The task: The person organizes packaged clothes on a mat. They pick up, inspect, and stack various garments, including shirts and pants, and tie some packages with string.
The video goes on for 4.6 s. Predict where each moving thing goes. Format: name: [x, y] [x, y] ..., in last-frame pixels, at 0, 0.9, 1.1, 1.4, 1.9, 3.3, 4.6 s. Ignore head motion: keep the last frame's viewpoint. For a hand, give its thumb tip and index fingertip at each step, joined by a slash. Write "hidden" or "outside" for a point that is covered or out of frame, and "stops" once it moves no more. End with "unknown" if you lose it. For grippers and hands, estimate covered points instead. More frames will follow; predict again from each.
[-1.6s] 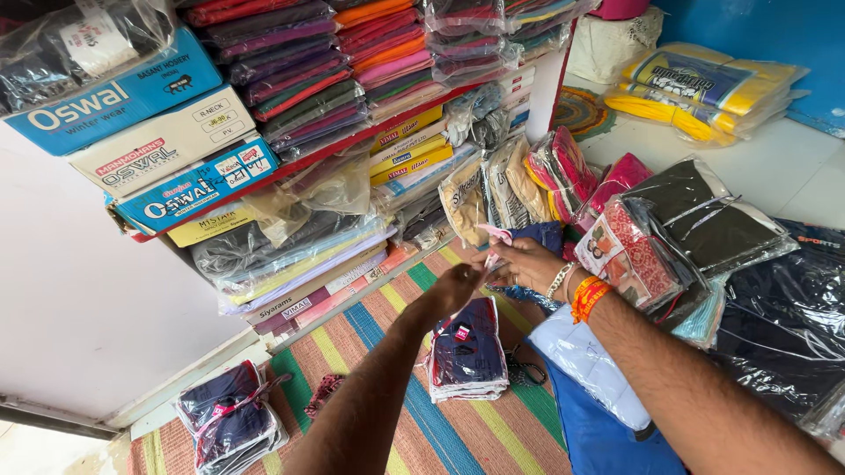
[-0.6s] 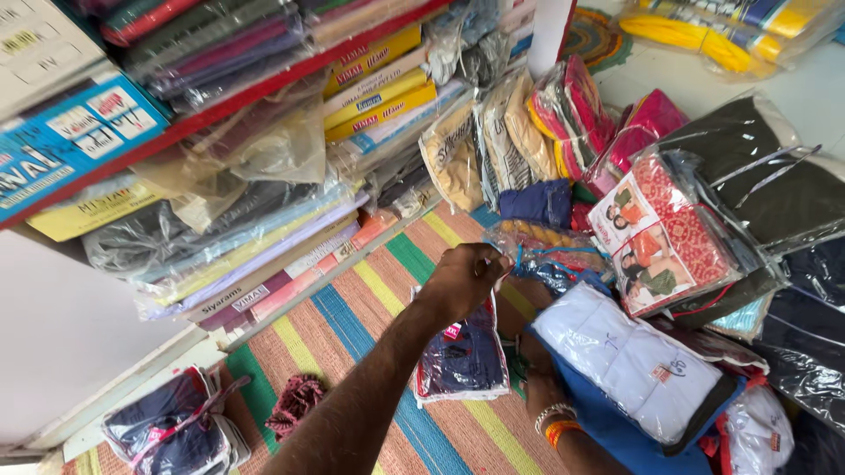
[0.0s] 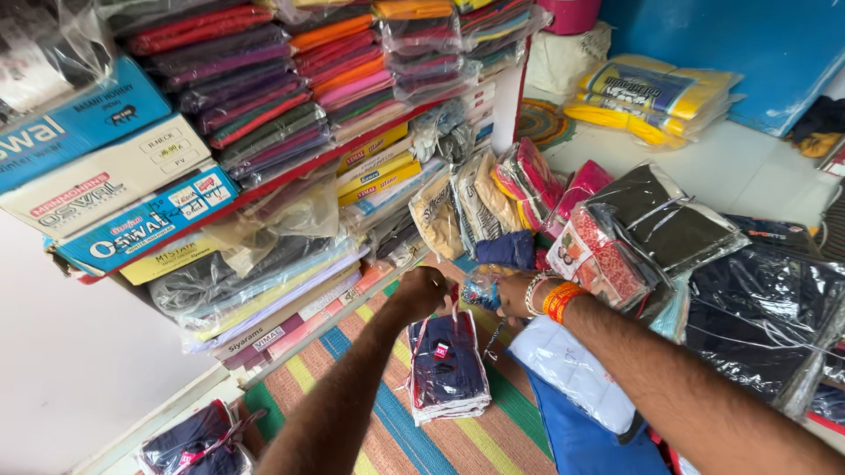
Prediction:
patterned cloth string: [458, 298] [466, 290] [464, 288] [465, 292] [469, 296] [478, 339] [471, 356]
left hand: [447, 283]/[445, 291] [467, 298]/[470, 299] [462, 278]/[455, 296] [461, 285]/[447, 277] [455, 309]/[460, 299] [421, 305]/[434, 318] [447, 318]/[454, 341]
right hand: [499, 317]/[517, 321] [469, 287]/[461, 282] [473, 292]/[468, 302] [468, 305]/[469, 308] [475, 296]/[480, 292] [537, 315]/[527, 323] [500, 349]/[496, 350]

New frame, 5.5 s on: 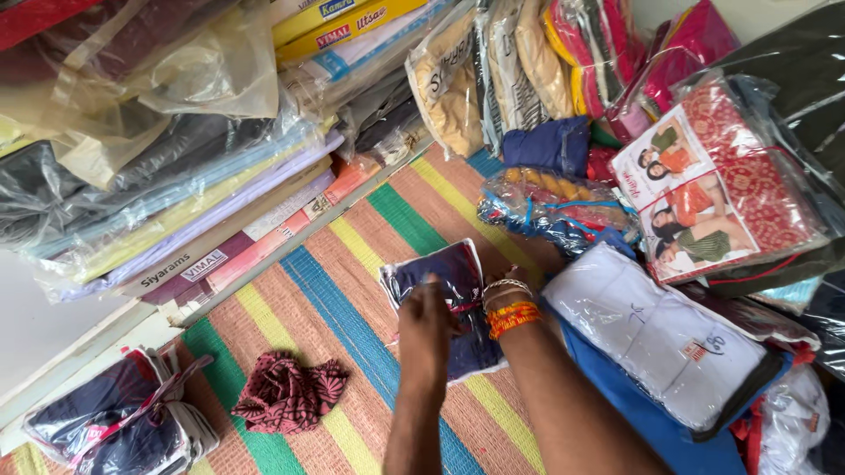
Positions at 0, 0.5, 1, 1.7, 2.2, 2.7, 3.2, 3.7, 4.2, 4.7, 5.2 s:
navy garment bundle in clear plastic: [449, 309] [439, 312] [451, 330] [445, 319] [457, 329] [455, 330] [451, 324] stops
patterned cloth string: [465, 307] [468, 311] [447, 302] [450, 309] [476, 324] [460, 312] [455, 315] [462, 313] [464, 304] [482, 304] [483, 309]
left hand: [427, 279]/[444, 310] [450, 305]/[466, 332] [396, 272]/[416, 284] [407, 317]/[423, 324] [442, 305]/[456, 326] [393, 285]/[410, 289] [459, 332]/[442, 320] [474, 327]/[465, 329] [442, 293]/[453, 312] [468, 300]/[470, 320] [435, 275]/[449, 290]
right hand: [514, 259]/[505, 262] [504, 253]/[495, 257] [464, 314]/[463, 297] [469, 296]/[466, 296] [512, 251]/[505, 258] [476, 332]/[479, 316] [472, 307]/[483, 311] [472, 301]/[485, 305] [474, 315]/[477, 315] [480, 302]/[484, 303] [531, 274]/[518, 273]

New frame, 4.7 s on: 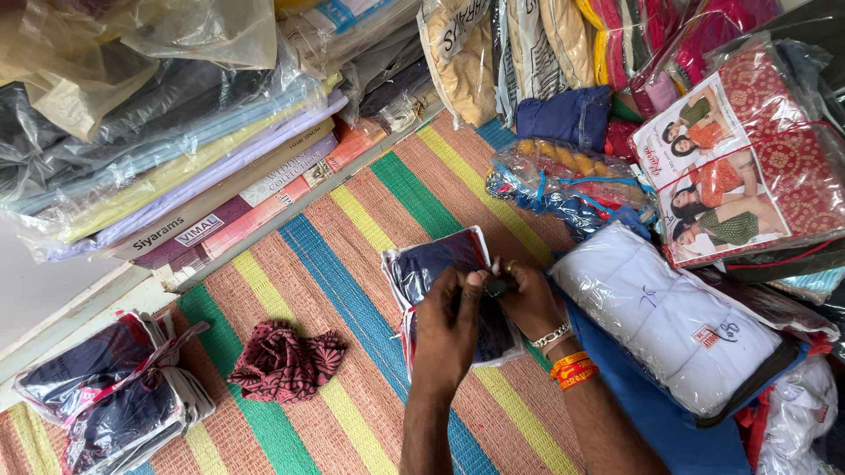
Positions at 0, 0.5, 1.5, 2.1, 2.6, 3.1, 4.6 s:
navy garment bundle in clear plastic: [449, 298] [452, 302] [482, 318] [482, 323] [473, 314] [472, 327] [463, 328]
patterned cloth string: [488, 282] [488, 289] [504, 316] [513, 314] [529, 307] [459, 326] [463, 328]
left hand: [476, 278]/[477, 299] [440, 250]/[454, 266] [472, 273]/[445, 280] [482, 310]/[454, 293] [531, 292]/[530, 319] [534, 289]/[544, 321] [393, 320]/[407, 337]
right hand: [486, 281]/[489, 282] [537, 254]/[523, 252] [516, 311]/[528, 312] [570, 289]/[558, 296] [533, 275]/[518, 269] [524, 283]/[527, 286] [483, 327]/[517, 321]

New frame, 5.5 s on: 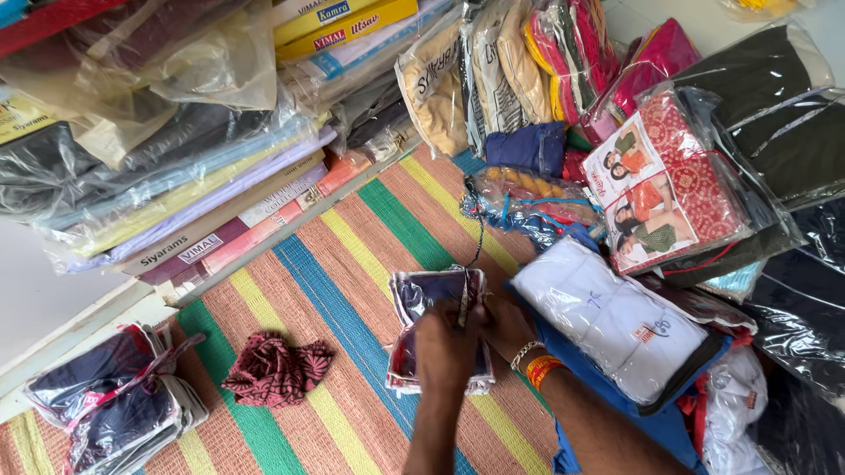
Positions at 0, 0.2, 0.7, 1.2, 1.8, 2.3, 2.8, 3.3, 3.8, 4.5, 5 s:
patterned cloth string: [466, 293] [468, 291] [468, 299] [466, 295] [453, 278] [452, 291] [458, 298] [462, 302] [467, 300] stops
left hand: [482, 304]/[464, 305] [470, 328]/[461, 322] [454, 308]/[454, 315] [470, 325]/[466, 321] [470, 318]/[471, 336] [461, 314]/[470, 330] [471, 322]/[471, 324] [473, 336]/[475, 321] [466, 345]/[468, 323] [468, 334]/[468, 322] [468, 336]/[464, 332]
right hand: [471, 319]/[483, 317] [478, 312]/[474, 313] [477, 313]/[492, 323] [446, 276]/[467, 273] [429, 200]/[426, 201] [469, 333]/[461, 312] [470, 330]/[475, 331] [479, 330]/[484, 330] [481, 330]/[484, 328] [478, 325]/[479, 324] [475, 323]/[479, 324]

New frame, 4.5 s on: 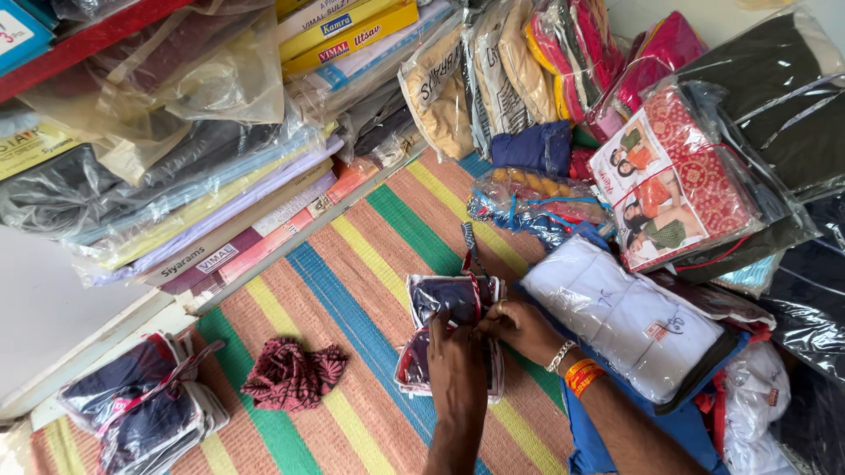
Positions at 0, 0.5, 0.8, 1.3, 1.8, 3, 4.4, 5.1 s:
navy garment bundle in clear plastic: [452, 335] [452, 338] [455, 331] [461, 342] [470, 343] [449, 340] outside [98, 362]
patterned cloth string: [477, 298] [476, 299] [480, 294] [479, 302] [488, 307] [451, 326] [24, 362] [117, 337]
left hand: [474, 336]/[473, 324] [474, 338]/[471, 334] [479, 349]/[478, 350] [393, 293]/[369, 286] [406, 264]/[357, 258] [446, 345]/[437, 359] outside [73, 395]/[64, 407]
right hand: [484, 327]/[485, 326] [482, 325]/[486, 326] [483, 320]/[487, 321] [495, 333]/[491, 327] [495, 338]/[495, 331] [468, 326]/[456, 330] [3, 467]/[80, 372] [142, 413]/[193, 347]

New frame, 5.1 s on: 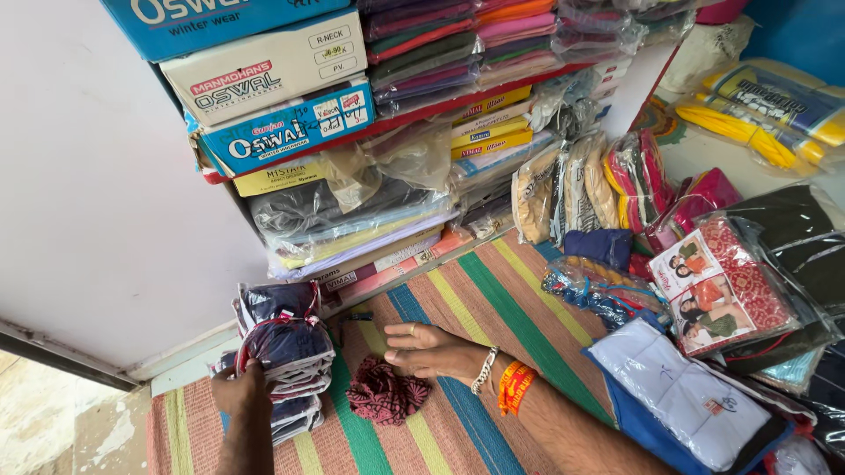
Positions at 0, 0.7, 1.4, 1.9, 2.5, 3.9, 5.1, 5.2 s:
navy garment bundle in clear plastic: [283, 332] [251, 348] [283, 353] [283, 353] hidden hidden hidden hidden
patterned cloth string: [288, 319] [256, 321] hidden hidden hidden hidden hidden hidden
red floral and dark garment pack with model photo: [720, 286] [720, 286] [720, 286] [720, 286] [741, 294] [699, 292] [715, 227] [715, 227]
dark olive garment pack tied with white string: [792, 237] [792, 237] [792, 237] [792, 237] [792, 237] [792, 237] [792, 237] [807, 285]
left hand: [254, 354]/[239, 363] [219, 366]/[207, 367] [432, 293]/[399, 255] [761, 362]/[702, 266] [735, 352]/[711, 280] [734, 313]/[692, 274] [751, 365]/[730, 301] [755, 367]/[794, 310]
right hand: [391, 353]/[389, 328] [392, 360]/[387, 348] [555, 339]/[540, 307] [820, 326]/[785, 289] outside outside stops

